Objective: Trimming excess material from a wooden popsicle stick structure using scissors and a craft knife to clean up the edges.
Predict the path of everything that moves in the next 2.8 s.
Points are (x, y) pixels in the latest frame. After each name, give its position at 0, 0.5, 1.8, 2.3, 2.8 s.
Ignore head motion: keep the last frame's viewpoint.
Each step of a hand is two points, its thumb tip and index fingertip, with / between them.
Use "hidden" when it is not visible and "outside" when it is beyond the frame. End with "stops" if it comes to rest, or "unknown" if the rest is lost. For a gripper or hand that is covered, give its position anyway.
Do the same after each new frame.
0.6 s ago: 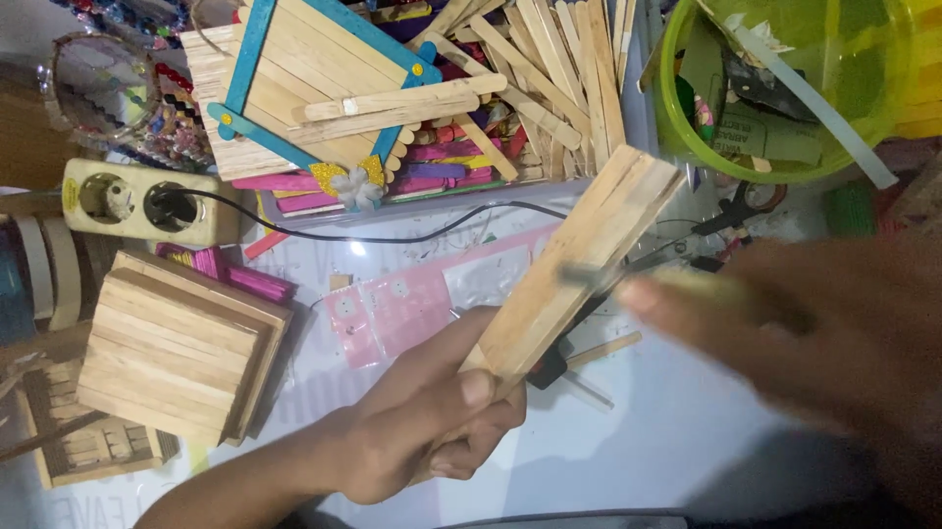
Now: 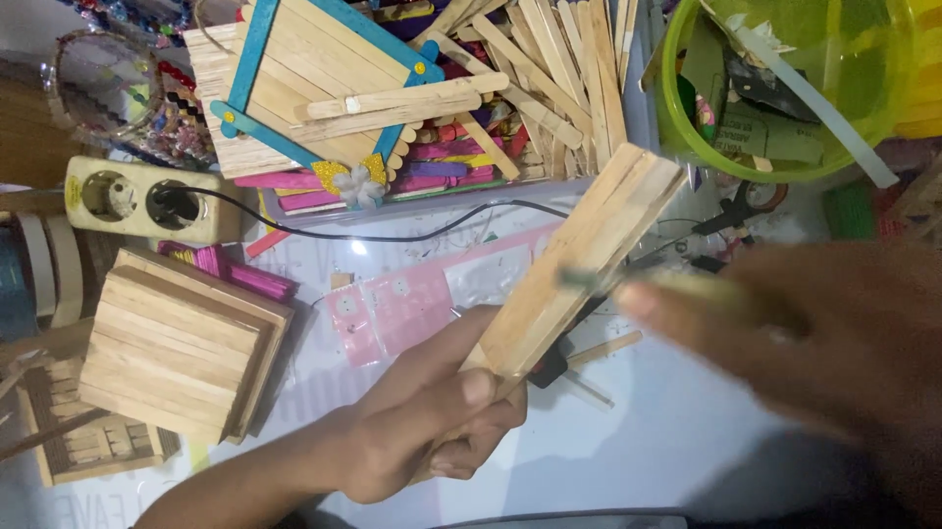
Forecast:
long glued popsicle stick structure: (548, 304) (528, 322) (524, 349) (525, 327) (424, 171)
wooden-handled craft knife: (684, 291) (831, 158) (658, 243) (666, 231) (699, 226)
left hand: (486, 376)/(542, 359) (486, 344)/(570, 326) (451, 328)/(455, 317) (522, 351)/(517, 302) (479, 363)/(476, 266)
right hand: (710, 331)/(628, 308) (738, 231)/(761, 106) (611, 309)/(630, 283) (617, 296)/(637, 273) (628, 302)/(637, 287)

